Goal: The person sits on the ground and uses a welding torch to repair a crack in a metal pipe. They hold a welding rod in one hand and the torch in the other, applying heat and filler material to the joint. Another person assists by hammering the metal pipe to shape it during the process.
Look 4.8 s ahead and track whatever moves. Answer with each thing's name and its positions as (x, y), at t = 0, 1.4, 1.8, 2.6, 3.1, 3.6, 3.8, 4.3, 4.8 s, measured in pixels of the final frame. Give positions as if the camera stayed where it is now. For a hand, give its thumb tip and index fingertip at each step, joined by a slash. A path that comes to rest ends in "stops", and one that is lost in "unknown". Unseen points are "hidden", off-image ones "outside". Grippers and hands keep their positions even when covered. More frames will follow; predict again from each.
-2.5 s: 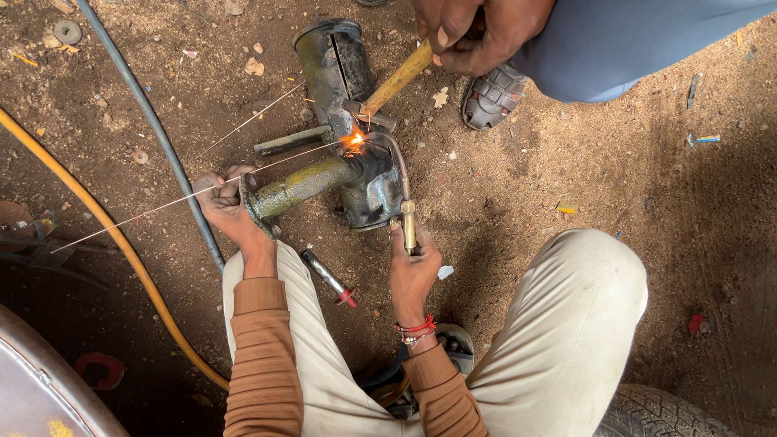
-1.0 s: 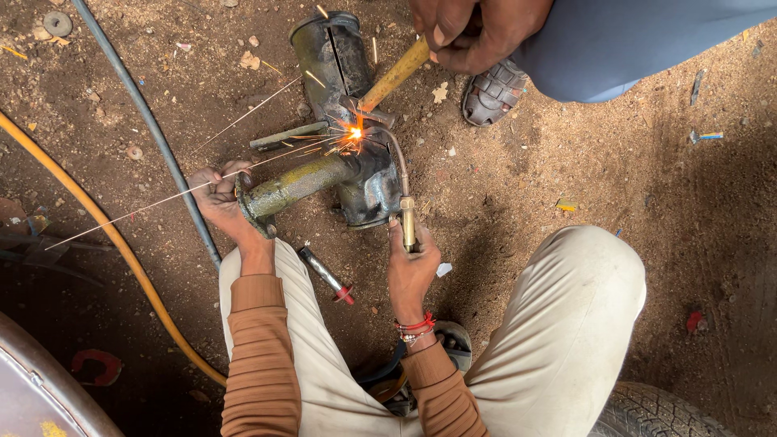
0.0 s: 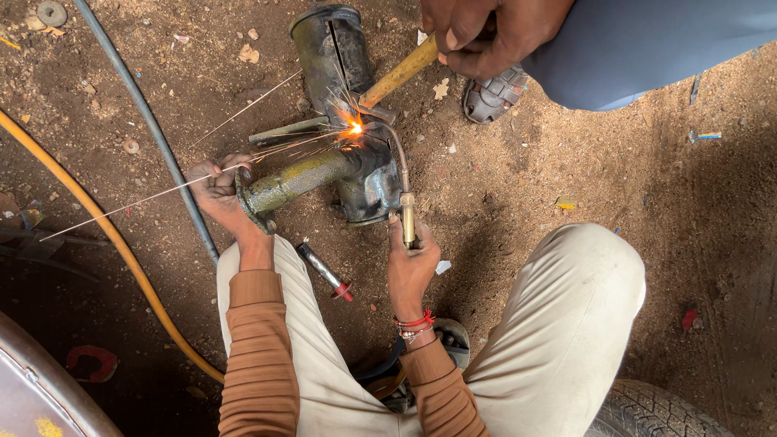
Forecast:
left hand: (249, 160)/(224, 171) (228, 159)/(221, 171) (231, 159)/(221, 170) (247, 158)/(226, 169) (251, 155)/(229, 170) (247, 156)/(228, 167) (253, 154)/(230, 166) stops

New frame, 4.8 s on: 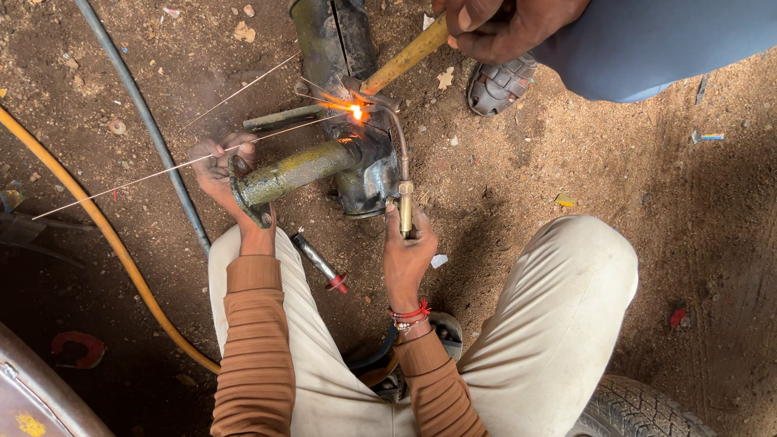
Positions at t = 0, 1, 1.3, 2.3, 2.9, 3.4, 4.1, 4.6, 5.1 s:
thin welding rod: (189, 163) (191, 161) (192, 161) (188, 159) (193, 155) (197, 153) stops

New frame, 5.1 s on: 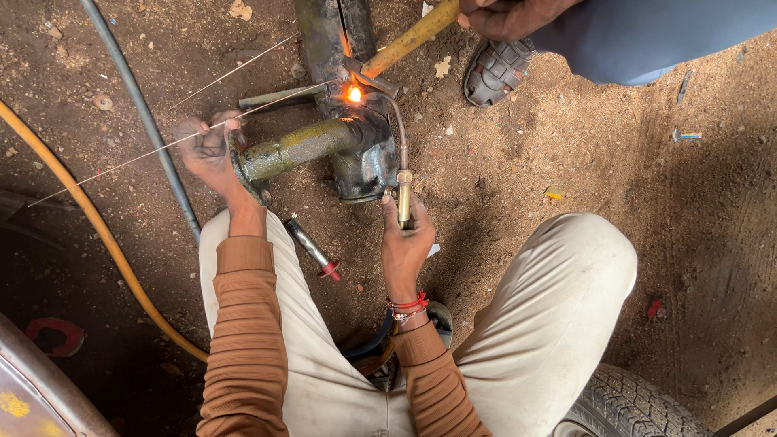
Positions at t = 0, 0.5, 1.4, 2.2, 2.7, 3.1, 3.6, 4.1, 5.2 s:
brass welding torch: (404, 181) (405, 181) (426, 193) (454, 190) (448, 189) stops
thin welding rod: (186, 138) (187, 137) (188, 129) (184, 122) (185, 117) (186, 111) (176, 107) (173, 107) (73, 130)
wooden-handled hammer: (407, 42) (407, 42) (407, 42) (407, 42) (407, 42) (388, 44) (451, 84) (416, 131) (459, 119)
left hand: (233, 120)/(207, 127) (234, 117)/(209, 125) (224, 113)/(198, 124) (204, 112)/(178, 119) (195, 111)/(170, 120) (191, 108)/(166, 119) (177, 106)/(152, 115) (177, 105)/(150, 112) (95, 111)/(90, 130)
right hand: (386, 199)/(395, 189) (386, 200)/(395, 191) (402, 208)/(405, 220) (446, 187)/(453, 191) (423, 30)/outside (426, 12)/(437, 10) (443, 93)/(467, 92) (423, 163)/(428, 142) (434, 162)/(452, 135)

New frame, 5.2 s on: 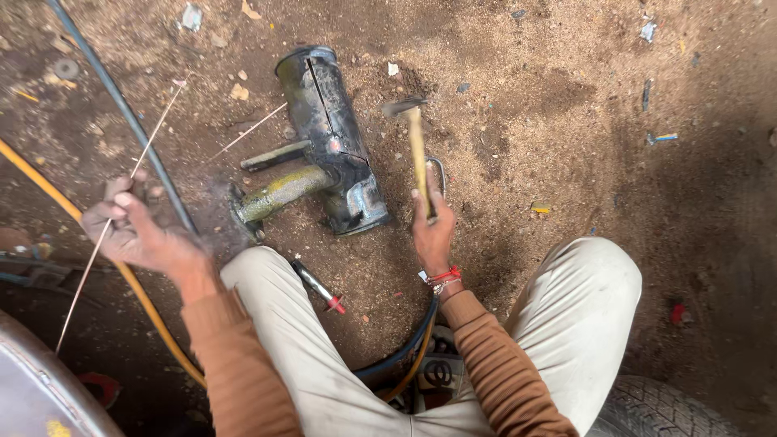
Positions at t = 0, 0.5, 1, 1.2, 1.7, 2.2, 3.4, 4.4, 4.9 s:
thin welding rod: (118, 206) hidden hidden hidden hidden (242, 283) (258, 302) hidden hidden
metal pipe with flanged branch: (330, 146) (330, 146) (332, 158) (326, 160) (326, 162) (335, 170) (329, 174) (334, 176) (367, 157)
wooden-handled hammer: (419, 155) (455, 192) (431, 211) (419, 224) (411, 227) (406, 236) (428, 232) (422, 251) (426, 246)
left hand: (133, 191)/(130, 205) (335, 168)/(344, 174) (292, 202)/(289, 184) (273, 223)/(274, 211) (266, 224)/(265, 208) (252, 215)/(263, 181) (261, 228)/(260, 187) (289, 189)/(272, 205) (344, 116)/(324, 106)
right hand: (416, 198)/(428, 172) (424, 224)/(437, 206) (406, 244)/(421, 221) (392, 255)/(410, 232) (394, 258)/(399, 247) (388, 264)/(401, 240) (390, 273)/(411, 249) (402, 276)/(417, 255) (404, 273)/(417, 254)

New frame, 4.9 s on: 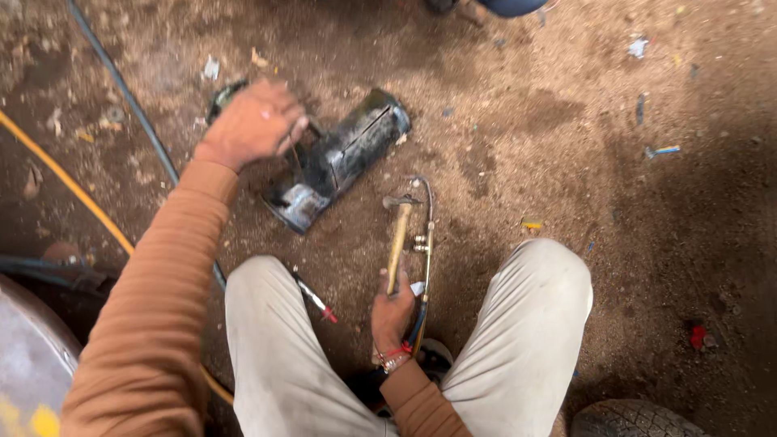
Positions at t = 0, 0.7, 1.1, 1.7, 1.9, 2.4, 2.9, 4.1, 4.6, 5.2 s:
brass welding torch: (430, 233) (432, 232) (403, 207) (390, 211) (388, 209) (397, 205) (421, 208) (426, 202) (403, 171) (401, 173)
thin welding rod: hidden hidden hidden hidden hidden (221, 326) (235, 286) (259, 248) (264, 249) (259, 235)
wooden-handled hammer: (398, 243) (377, 277) stops
left hand: (307, 121)/(294, 114) (214, 324)/(207, 309) (191, 331)/(201, 307) (232, 350)/(259, 319) (240, 349)/(260, 320) (273, 333)/(274, 313) (262, 246)/(267, 244) (279, 211)/(275, 217) (288, 207)/(283, 207) (281, 198)/(273, 205)
right hand: (385, 272)/(400, 254) (422, 248)/(432, 242) (388, 229)/(400, 232) (380, 231)/(394, 238) (379, 230)/(392, 237) (384, 226)/(396, 226) (406, 226)/(418, 233) (416, 216)/(420, 216) (400, 189)/(405, 191) (402, 194)/(406, 188)

